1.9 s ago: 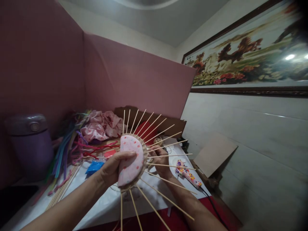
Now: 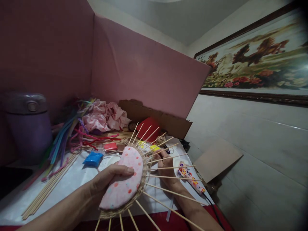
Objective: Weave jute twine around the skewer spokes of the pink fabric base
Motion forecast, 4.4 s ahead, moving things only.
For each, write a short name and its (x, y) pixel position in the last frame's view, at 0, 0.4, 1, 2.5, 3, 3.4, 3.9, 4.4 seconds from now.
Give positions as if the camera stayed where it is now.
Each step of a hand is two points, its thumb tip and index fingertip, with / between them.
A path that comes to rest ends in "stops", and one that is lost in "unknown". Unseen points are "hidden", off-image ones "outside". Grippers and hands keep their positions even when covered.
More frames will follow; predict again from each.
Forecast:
pink fabric half-circle base with skewer spokes: (125, 180) (120, 173) (119, 171) (128, 186) (124, 183) (126, 187) (125, 187) (129, 185)
jute twine strand: (156, 157) (163, 153) (172, 150) hidden hidden (149, 165) (147, 162) (150, 155)
left hand: (133, 172)/(140, 169) (128, 165)/(133, 168) (127, 164)/(132, 166) (133, 173)/(141, 176) (130, 169)/(142, 174) (133, 173)/(144, 174) (132, 166)/(144, 172) (134, 170)/(141, 171)
right hand: (156, 154)/(154, 156) (165, 150)/(163, 149) (175, 147)/(173, 146) unknown

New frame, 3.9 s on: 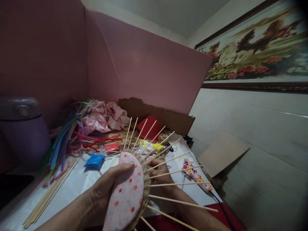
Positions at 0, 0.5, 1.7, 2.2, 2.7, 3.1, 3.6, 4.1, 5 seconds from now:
pink fabric half-circle base with skewer spokes: (127, 192) (131, 189) (131, 193) (132, 203) (135, 205) (129, 196) (131, 199) (128, 198) (131, 197)
jute twine strand: (149, 163) (153, 155) (160, 152) (163, 149) (167, 146) (170, 144) (167, 148) (146, 165) (174, 147)
left hand: (134, 169)/(146, 174) (136, 173)/(144, 174) (138, 182)/(145, 184) (142, 180)/(153, 173) (148, 184)/(157, 176) (142, 174)/(147, 172) (144, 179)/(148, 168) (141, 178)/(146, 170) (145, 181)/(147, 170)
right hand: (143, 166)/(145, 170) (152, 154)/(152, 157) (161, 151)/(162, 153) unknown

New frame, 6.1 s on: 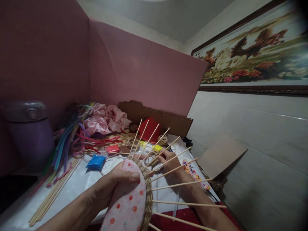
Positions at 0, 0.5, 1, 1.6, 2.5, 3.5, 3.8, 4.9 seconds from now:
pink fabric half-circle base with skewer spokes: (129, 197) (128, 198) (128, 197) (128, 197) (131, 202) (127, 181) (126, 176) (130, 171)
jute twine strand: (158, 157) (150, 162) (147, 160) (143, 162) (144, 163) (141, 171) (117, 212) (117, 212)
left hand: (140, 177)/(148, 165) (139, 178)/(147, 170) (139, 176)/(144, 170) (139, 163)/(137, 166) (139, 157)/(140, 162) (122, 148)/(121, 154) (118, 146)/(121, 152) (116, 146)/(123, 151)
right hand: (157, 156)/(158, 159) (153, 166)/(153, 170) (146, 169)/(145, 168) (151, 176)/(145, 167) (148, 173)/(146, 162) (135, 184)/(135, 178) (134, 186)/(132, 182) (128, 209)/(122, 198)

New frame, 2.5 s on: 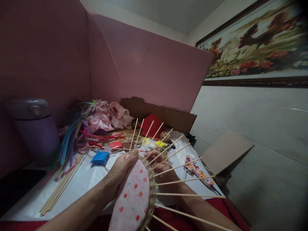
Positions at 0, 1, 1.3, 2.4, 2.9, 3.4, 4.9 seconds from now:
pink fabric half-circle base with skewer spokes: (134, 196) (130, 176) (128, 171) (133, 166) (138, 160) (158, 157) (169, 143)
jute twine strand: (146, 158) (143, 166) (119, 205) (119, 205) (119, 205) (126, 181) (137, 157)
left hand: (141, 153)/(142, 158) (124, 144)/(124, 150) (121, 142)/(123, 148) (118, 142)/(125, 147) (125, 142)/(128, 142) (144, 159)/(145, 155) (138, 154)/(140, 159)
right hand: (150, 168)/(148, 157) (138, 179)/(138, 173) (137, 180)/(135, 177) (131, 202)/(126, 191) (141, 189)/(133, 173) (156, 161)/(149, 157) (168, 144)/(164, 143)

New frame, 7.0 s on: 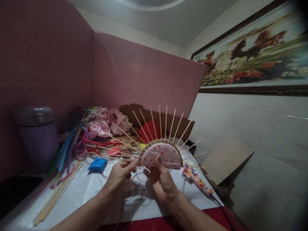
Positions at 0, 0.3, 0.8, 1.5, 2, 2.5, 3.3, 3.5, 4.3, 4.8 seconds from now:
pink fabric half-circle base with skewer spokes: (162, 155) (161, 156) (160, 155) (160, 156) (164, 158) (163, 158) (163, 159) (163, 159) (170, 156) (157, 151)
left hand: (139, 159)/(140, 163) (141, 163)/(139, 163) (142, 166)/(137, 174) (142, 165)/(137, 177) (143, 166)/(143, 173) (142, 165)/(143, 172) (143, 166)/(143, 171) (142, 166)/(142, 173) (136, 164)/(137, 159) (138, 157)/(144, 140)
right hand: (157, 156)/(152, 155) (156, 157)/(151, 157) (157, 158)/(152, 155) (157, 157)/(152, 155) (154, 160)/(152, 159) (154, 159)/(154, 158) (153, 160)/(153, 160) (153, 161)/(153, 161) (161, 154)/(156, 154) (148, 145)/(149, 134)

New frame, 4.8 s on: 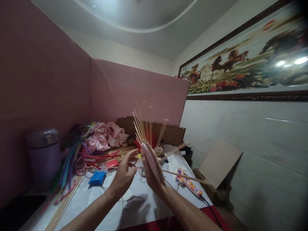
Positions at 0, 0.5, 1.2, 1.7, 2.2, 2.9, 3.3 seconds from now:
pink fabric half-circle base with skewer spokes: (151, 160) (129, 149) (113, 147) (111, 153) (110, 155) (109, 153) (112, 155)
jute twine strand: (140, 172) (140, 172) (133, 165) (130, 168) (132, 170) (131, 169) (133, 170)
left hand: (135, 167)/(139, 152) (133, 162)/(132, 147) (127, 157)/(126, 157) (126, 164)/(127, 162) (128, 166)/(128, 165) (126, 167)/(127, 166) (128, 166)/(128, 164)

